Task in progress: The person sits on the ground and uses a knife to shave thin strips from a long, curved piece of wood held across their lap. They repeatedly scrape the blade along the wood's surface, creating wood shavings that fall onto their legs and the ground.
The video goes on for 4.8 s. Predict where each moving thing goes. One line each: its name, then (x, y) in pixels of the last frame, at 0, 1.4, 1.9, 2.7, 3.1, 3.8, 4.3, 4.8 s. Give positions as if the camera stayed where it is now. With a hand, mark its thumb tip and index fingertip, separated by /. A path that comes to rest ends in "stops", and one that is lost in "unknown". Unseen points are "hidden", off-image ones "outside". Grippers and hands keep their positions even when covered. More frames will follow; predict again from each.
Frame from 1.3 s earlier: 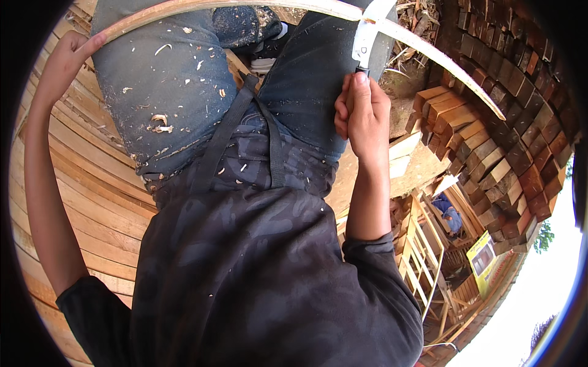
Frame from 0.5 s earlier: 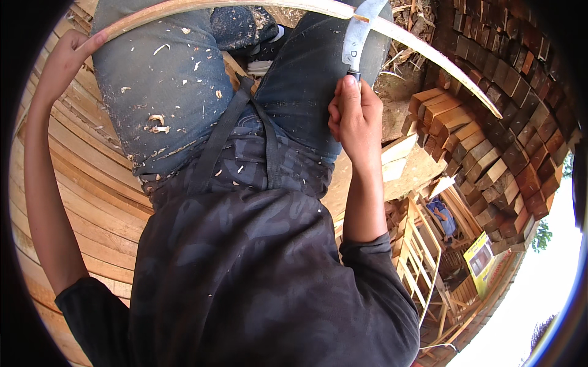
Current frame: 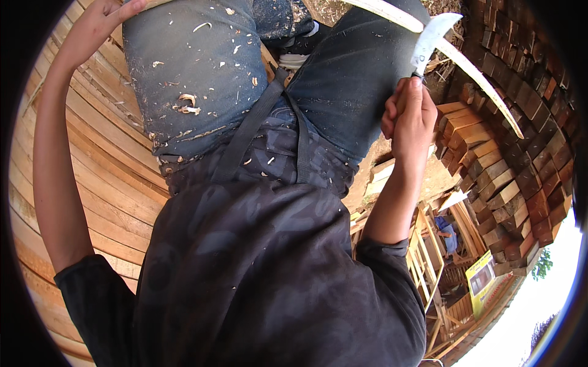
curved knife with wooden handle: (422, 58) (430, 60) (403, 54) (459, 78) (421, 60) (449, 72) (410, 37) (306, 73)
long thin wooden strip: (360, 2) (376, 7) (392, 14) (395, 10) outside (333, 1) outside outside
left hand: (128, 12)/(107, 24) (137, 6)/(107, 23) outside/(109, 22) outside/(109, 21) (139, 2)/(106, 26) (151, 10)/(103, 36) (151, 7)/(112, 34) (157, 6)/(124, 30)
right hand: (423, 77)/(401, 90) (404, 72)/(397, 89) (389, 73)/(383, 88) (416, 78)/(408, 90) (403, 75)/(396, 88) (399, 77)/(404, 78) (376, 67)/(382, 67) (329, 102)/(328, 96)

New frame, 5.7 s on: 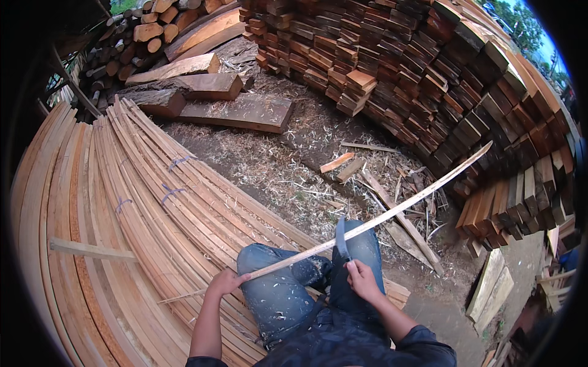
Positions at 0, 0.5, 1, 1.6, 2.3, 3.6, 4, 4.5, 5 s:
curved knife with wooden handle: (344, 251) (356, 244) (328, 259) (331, 258) (361, 241) (308, 290) (349, 260) (351, 251) (325, 276)
left hand: (250, 278)/(232, 289) (250, 279)/(232, 290) (249, 278)/(231, 289) (249, 280)/(227, 291) (245, 273)/(228, 288) (240, 268)/(229, 282) (245, 271)/(228, 284) stops
right hand: (344, 270)/(342, 278) (364, 257)/(355, 260) (343, 270)/(339, 272) (344, 267)/(339, 271) (352, 266)/(349, 271) (325, 294)/(324, 293) (355, 275)/(350, 277) (360, 265)/(354, 267) (339, 285)/(336, 289)

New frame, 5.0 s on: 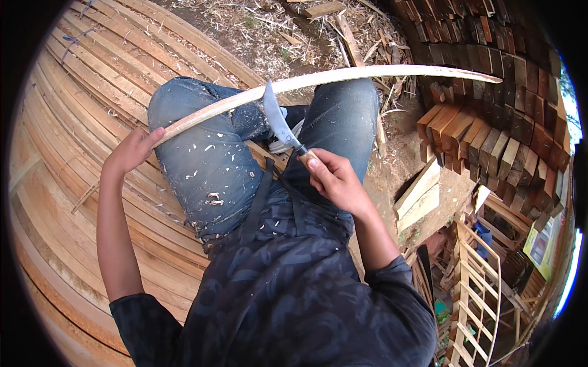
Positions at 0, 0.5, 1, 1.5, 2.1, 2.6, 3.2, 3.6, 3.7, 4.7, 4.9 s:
curved knife with wooden handle: (288, 138) (349, 72) (326, 40) (327, 58) (317, 125) (292, 132) (284, 128) (332, 100) (249, 190) (315, 129) (274, 167)
long thin wooden strip: (271, 89) (278, 95) (274, 98) (264, 111) (241, 115) (247, 110) (246, 105) (239, 108) (238, 106) (253, 105) (254, 104)
left hand: (163, 128)/(142, 155) (174, 147)/(151, 156) (175, 151)/(160, 146) (136, 176)/(120, 161) (131, 164)/(124, 165) (128, 162)/(118, 167) (127, 163)/(117, 169) (126, 161)/(115, 169) (125, 161)/(114, 170) (120, 156)/(113, 158) (119, 157)/(113, 160)
right hand: (312, 157)/(302, 161) (348, 103)/(344, 100) (327, 75)/(327, 77) (332, 88)/(327, 89) (331, 146)/(323, 144) (311, 152)/(305, 148) (310, 150)/(304, 140) (313, 146)/(306, 138) (281, 190)/(278, 179) (332, 167)/(328, 152) (303, 187)/(301, 173)

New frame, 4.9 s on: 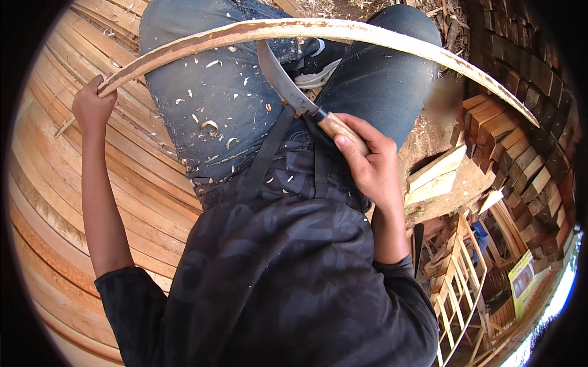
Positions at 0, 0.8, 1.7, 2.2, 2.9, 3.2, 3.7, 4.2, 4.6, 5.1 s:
curved knife with wooden handle: (302, 104) (408, 77) (384, 78) (383, 76) (343, 122) (390, 91) (449, 82) (400, 69) (406, 71) (425, 74)
right hand: (334, 139)/(336, 120) (405, 125)/(406, 106) (393, 121)/(396, 103) (378, 123)/(380, 103) (371, 155)/(370, 139) (395, 134)/(400, 112) (434, 124)/(434, 104) (404, 116)/(402, 97) (402, 114)/(403, 96) (412, 112)/(406, 94)

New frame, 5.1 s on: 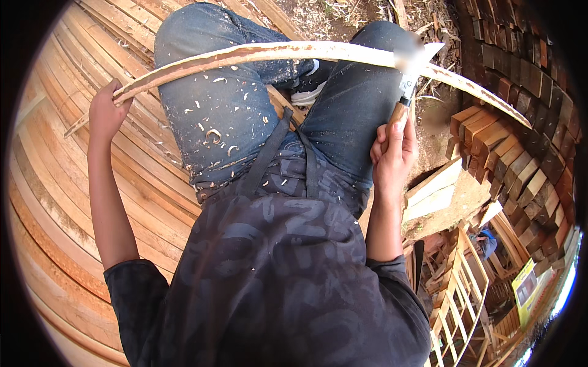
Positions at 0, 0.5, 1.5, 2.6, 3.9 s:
curved knife with wooden handle: (407, 85) (374, 67) (382, 49) (359, 59) (365, 90)
long thin wooden strip: (290, 50) hidden hidden (179, 20) (315, 48)
left hand: (130, 96)/(120, 84) (388, 342)/(415, 331) (443, 285)/(462, 268) (141, 54)/(124, 12) (142, 90)/(127, 83)
right hand: (396, 122)/(391, 106) (379, 100)/(365, 96) (377, 82)/(363, 78) (370, 91)/(357, 89) (377, 123)/(369, 111)

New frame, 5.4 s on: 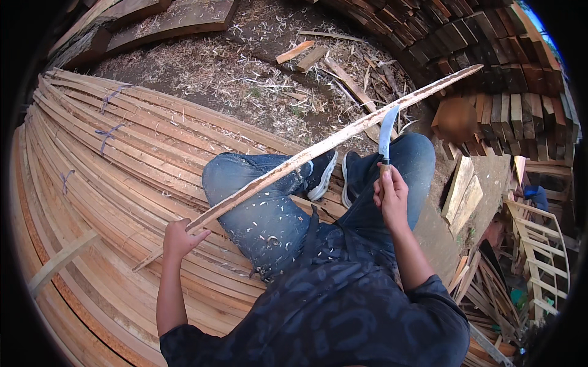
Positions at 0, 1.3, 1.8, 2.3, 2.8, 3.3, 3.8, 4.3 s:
curved knife with wooden handle: (384, 148) (322, 180) (359, 141) (334, 158) (329, 184) (350, 151) (310, 213) (357, 146)
long thin wooden strip: (306, 155) (294, 170) (283, 172) (278, 171) (269, 175) (271, 172) stops
left hand: (208, 232)/(193, 231) (192, 235)/(185, 236) (191, 232)/(184, 232) (192, 231)/(184, 230) (192, 231)/(183, 230) (190, 231)/(184, 229) (189, 230)/(182, 227) (188, 230)/(182, 224)
right hand: (386, 169)/(376, 165) (343, 192)/(340, 181) (365, 164)/(358, 159) (348, 175)/(342, 170) (346, 196)/(345, 188) (362, 170)/(358, 162) (329, 212)/(326, 203) (371, 171)/(366, 162)

